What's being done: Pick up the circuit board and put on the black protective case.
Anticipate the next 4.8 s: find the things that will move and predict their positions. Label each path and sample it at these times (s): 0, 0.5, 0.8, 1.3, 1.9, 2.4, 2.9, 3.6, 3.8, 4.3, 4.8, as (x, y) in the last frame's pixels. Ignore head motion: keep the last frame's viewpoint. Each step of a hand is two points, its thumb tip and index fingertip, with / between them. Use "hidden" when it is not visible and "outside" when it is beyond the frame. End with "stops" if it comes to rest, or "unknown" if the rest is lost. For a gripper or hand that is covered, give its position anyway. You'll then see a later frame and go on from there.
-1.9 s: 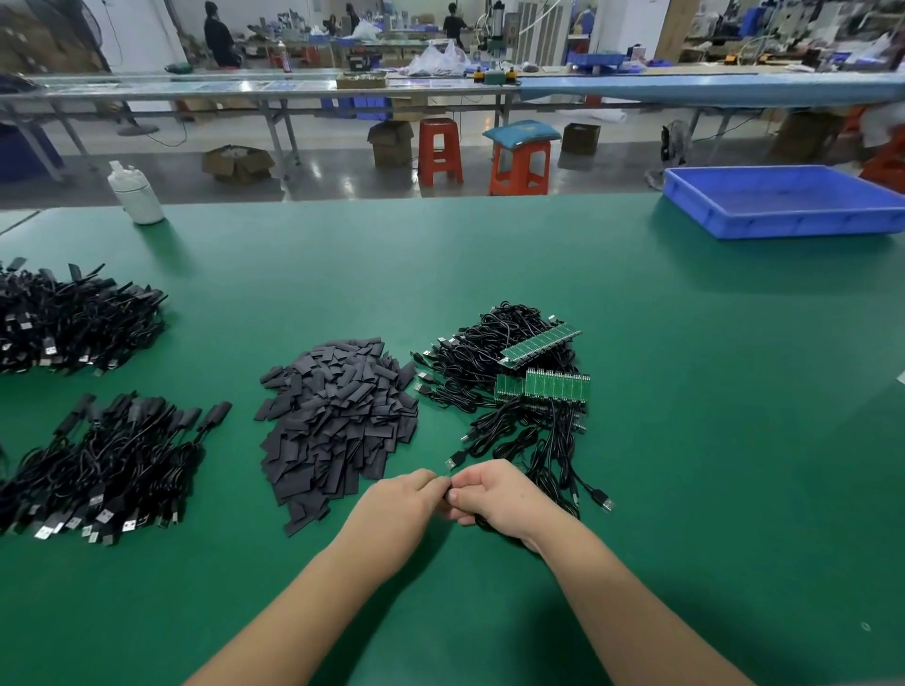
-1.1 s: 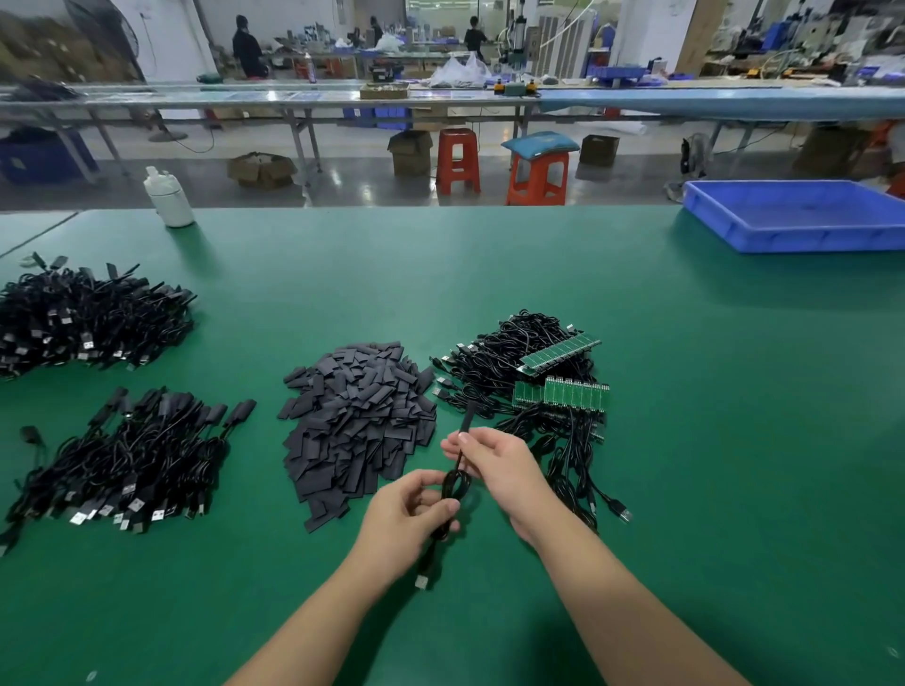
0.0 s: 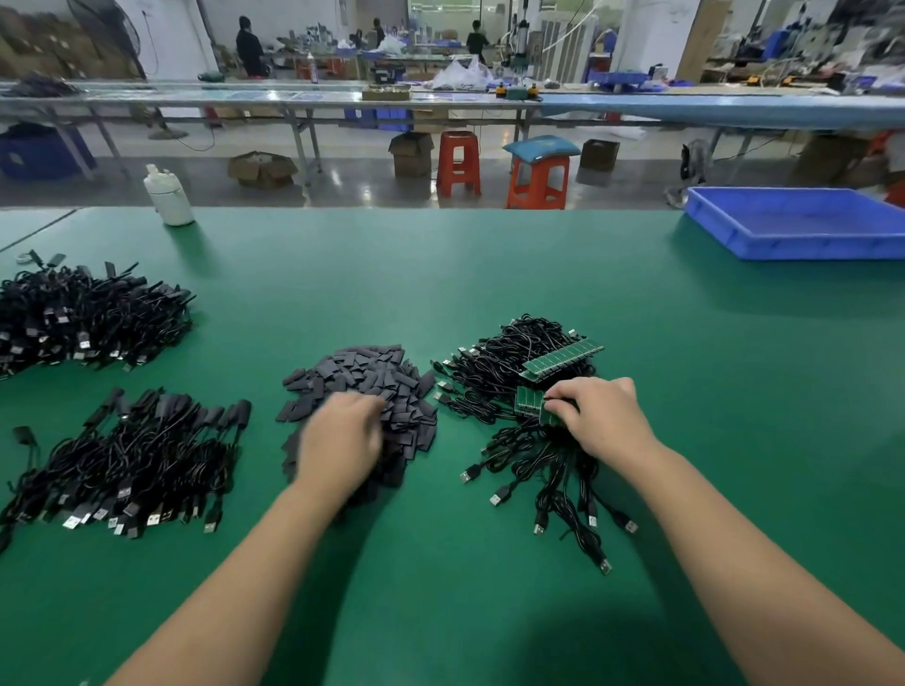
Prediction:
green circuit board panel with attached cables: (554, 407) (537, 400) (531, 397) (535, 398) (580, 402) stops
black USB cable with circuit board: hidden (523, 456) (524, 460) (530, 456) (508, 431) (495, 502) (480, 531) (487, 538) (488, 532) stops
left hand: (371, 421)/(382, 407) (533, 414)/(517, 440) (525, 406)/(511, 437) (523, 401)/(511, 435) (505, 386)/(479, 404) (456, 431)/(448, 460) (437, 461)/(431, 489) (436, 451)/(426, 477) (378, 453)/(373, 429) (366, 453)/(361, 446) (351, 431)/(348, 432)
right hand: (546, 393)/(541, 393) (533, 391)/(530, 397) (528, 388)/(527, 396) (535, 383)/(532, 391) (519, 373)/(484, 398) (465, 454)/(455, 471) (444, 481)/(445, 507) (454, 489)/(449, 507) (461, 485)/(452, 500) (466, 479)/(453, 481) (467, 477)/(454, 479)

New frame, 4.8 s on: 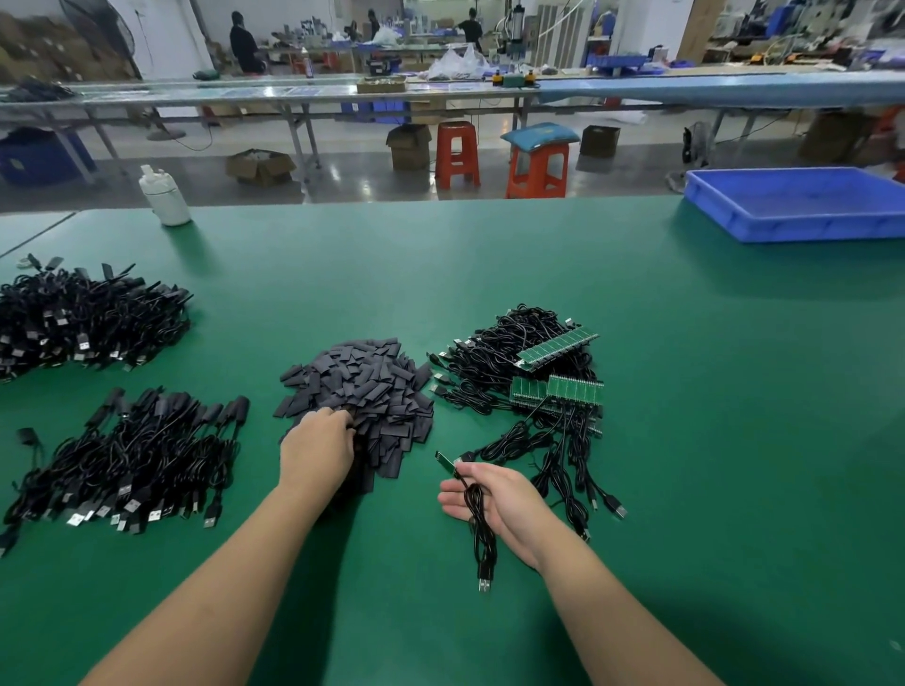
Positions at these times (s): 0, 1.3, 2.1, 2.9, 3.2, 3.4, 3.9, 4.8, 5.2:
black USB cable with circuit board: (479, 521) (496, 539) stops
black protective case: hidden (434, 486) (408, 481) (410, 485) (412, 491) (414, 491) (420, 498) stops
left hand: (347, 425)/(344, 426) (443, 488)/(439, 460) (410, 486)/(415, 472) (410, 490)/(416, 472) (412, 499)/(419, 482) (414, 501)/(422, 481) (425, 511)/(429, 492) (418, 511)/(421, 493) (417, 509)/(419, 492)
right hand: (462, 467)/(450, 469) (451, 481)/(450, 496) (446, 495)/(443, 488) (446, 503)/(442, 502) (448, 501)/(443, 500) (449, 498)/(444, 497) (451, 497)/(448, 495) (445, 502)/(442, 503) (445, 504)/(441, 502)

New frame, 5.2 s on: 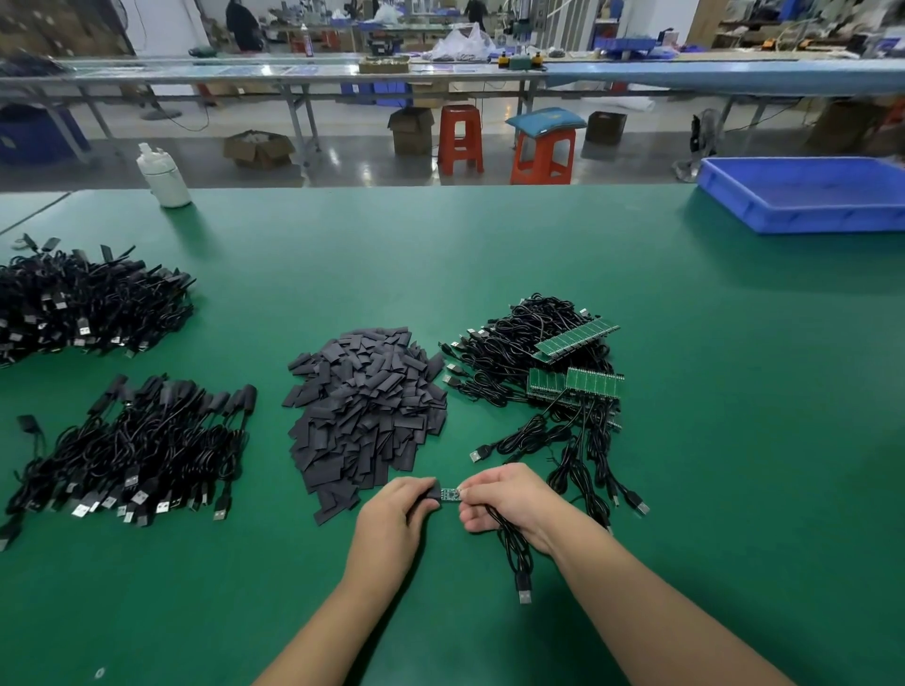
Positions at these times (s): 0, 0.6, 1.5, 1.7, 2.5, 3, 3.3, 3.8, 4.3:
black USB cable with circuit board: (509, 537) (507, 541) (504, 548) (502, 549) (502, 554) (505, 552) (473, 503) (356, 466) (228, 434)
black protective case: (431, 494) (441, 500) (448, 503) (441, 496) (447, 498) (460, 474) (460, 424) (381, 456) hidden
left hand: (434, 503)/(435, 486) (441, 510)/(446, 496) (446, 529)/(452, 492) (440, 509)/(439, 483) (438, 534)/(443, 485) (429, 499)/(426, 453) (468, 500)/(467, 527) (384, 457)/(386, 455) (234, 445)/(208, 446)
right hand: (462, 498)/(458, 496) (457, 500)/(450, 498) (455, 504)/(442, 505) (455, 502)/(446, 500) (459, 504)/(445, 500) (460, 485)/(448, 499) (456, 428)/(444, 448) (481, 427)/(470, 418) (517, 451)/(508, 428)

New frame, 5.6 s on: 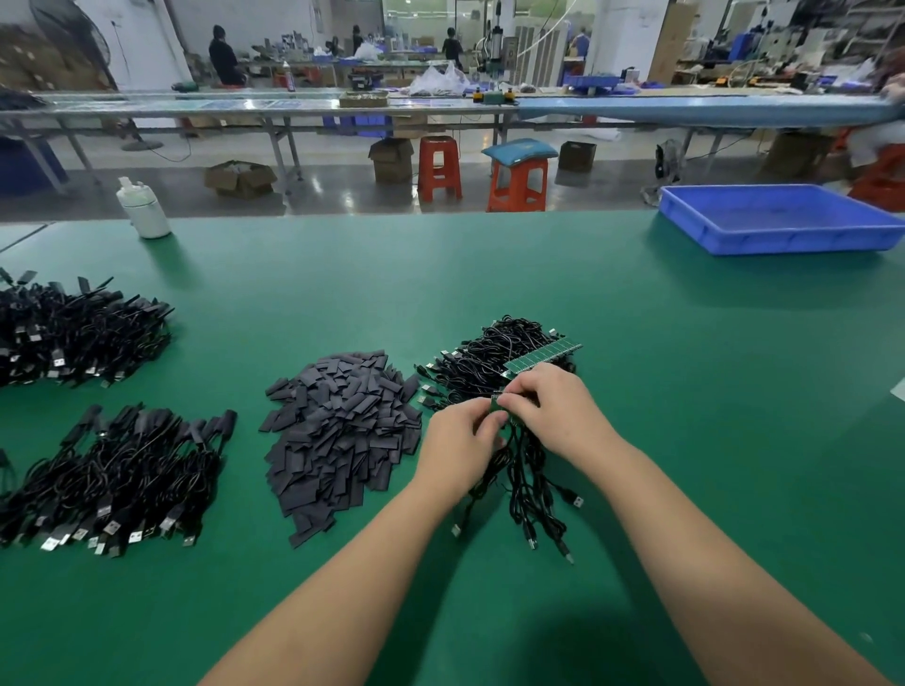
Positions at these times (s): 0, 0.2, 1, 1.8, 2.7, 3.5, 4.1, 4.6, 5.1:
green circuit board panel with attached cables: (509, 402) (508, 402) (544, 396) (563, 399) stops
black USB cable with circuit board: (492, 464) (498, 467) (482, 455) (488, 554) (493, 569) (498, 571) stops
black protective case: hidden hidden hidden hidden (418, 456) (428, 497) stops
left hand: (499, 412)/(502, 422) (498, 409)/(499, 427) (476, 403)/(476, 406) (393, 448)/(389, 424) (409, 454)/(423, 432) (433, 507)/(437, 482) (416, 501)/(418, 485) (419, 502)/(422, 486) (423, 500)/(425, 482)
right hand: (501, 394)/(502, 400) (501, 390)/(503, 399) (527, 378)/(526, 373) (449, 471)/(438, 478) (453, 486)/(444, 499) (448, 490)/(441, 501) (450, 488)/(445, 506) (450, 489)/(442, 510) (448, 491)/(447, 518)

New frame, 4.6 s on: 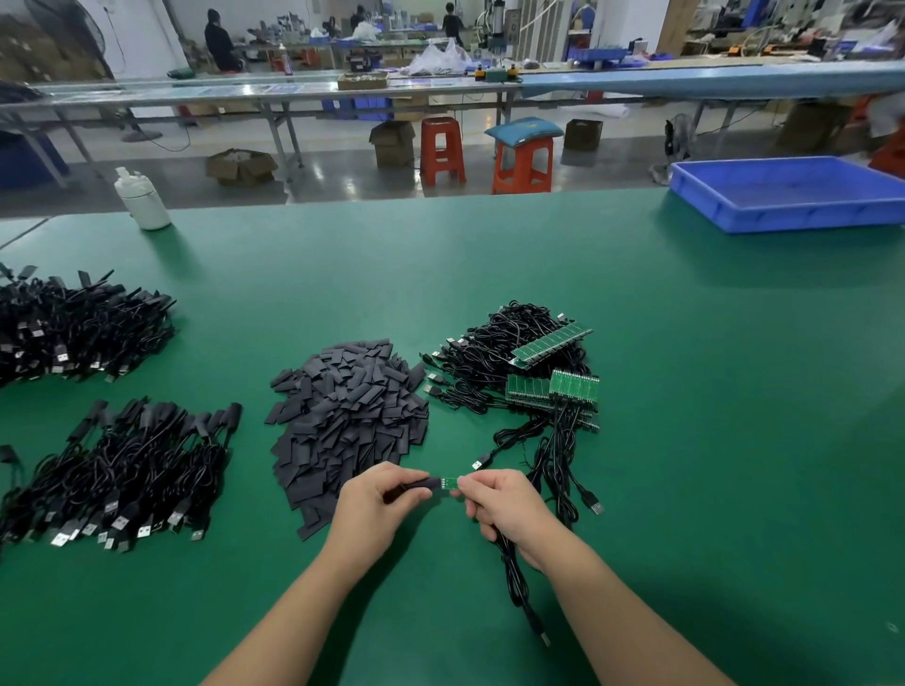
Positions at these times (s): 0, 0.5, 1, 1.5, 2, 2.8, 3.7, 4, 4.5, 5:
black USB cable with circuit board: (512, 564) (513, 565) (510, 565) (518, 564) (519, 561) (520, 564) (520, 567) (518, 569) (518, 570) (457, 485)
black protective case: (426, 485) (430, 485) (438, 492) (427, 502) (429, 501) (434, 504) (439, 493) (440, 490) (452, 492) (478, 402)
left hand: (427, 493)/(430, 478) (431, 492)/(433, 473) (434, 486)/(429, 509) (432, 513)/(437, 490) (431, 511)/(442, 497) (438, 504)/(443, 496) (423, 513)/(446, 493) (427, 493)/(443, 463) (420, 502)/(452, 455) (469, 503)/(470, 504)
right hand: (459, 480)/(451, 501) (456, 482)/(456, 509) (450, 485)/(443, 504) (449, 495)/(450, 522) (449, 497)/(443, 517) (446, 501)/(439, 516) (450, 500)/(440, 518) (454, 492)/(445, 496) (457, 493)/(443, 497) (474, 410)/(456, 408)

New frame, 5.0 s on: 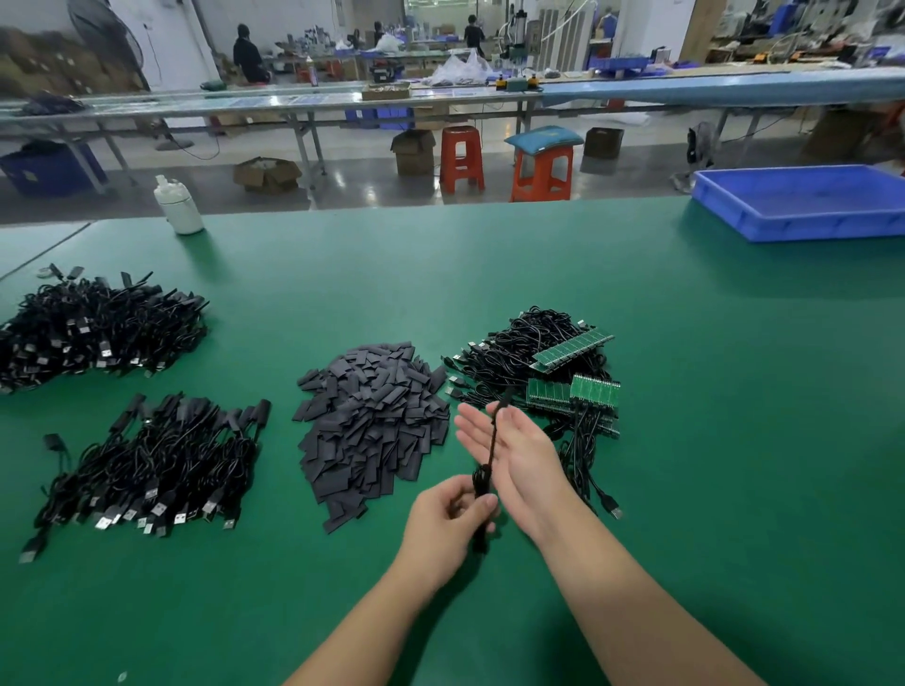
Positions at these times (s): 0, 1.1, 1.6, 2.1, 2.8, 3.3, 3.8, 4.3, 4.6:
green circuit board panel with attached cables: (595, 392) (577, 397) (548, 396) (547, 397) (597, 395) stops
black USB cable with circuit board: (482, 481) (244, 464) stops
black protective case: (503, 402) (261, 412) stops
black USB cable with circuit board: hidden hidden (536, 468) (530, 464) (511, 446) (544, 484) (461, 474) (463, 479) (465, 483)
left hand: (490, 501)/(491, 503) (365, 425)/(370, 416) (535, 404)/(520, 430) (525, 389)/(519, 415) (491, 384)/(493, 381) (487, 424)/(493, 410) (401, 431)/(406, 421) (404, 454)/(382, 452) (376, 447)/(379, 453)
right hand: (497, 412)/(480, 409) (567, 389)/(572, 390) (541, 392)/(539, 396) (546, 382)/(543, 386) (516, 387)/(489, 413) (491, 430)/(486, 427) (474, 479)/(459, 474) (473, 481)/(463, 479) (479, 487)/(465, 477)

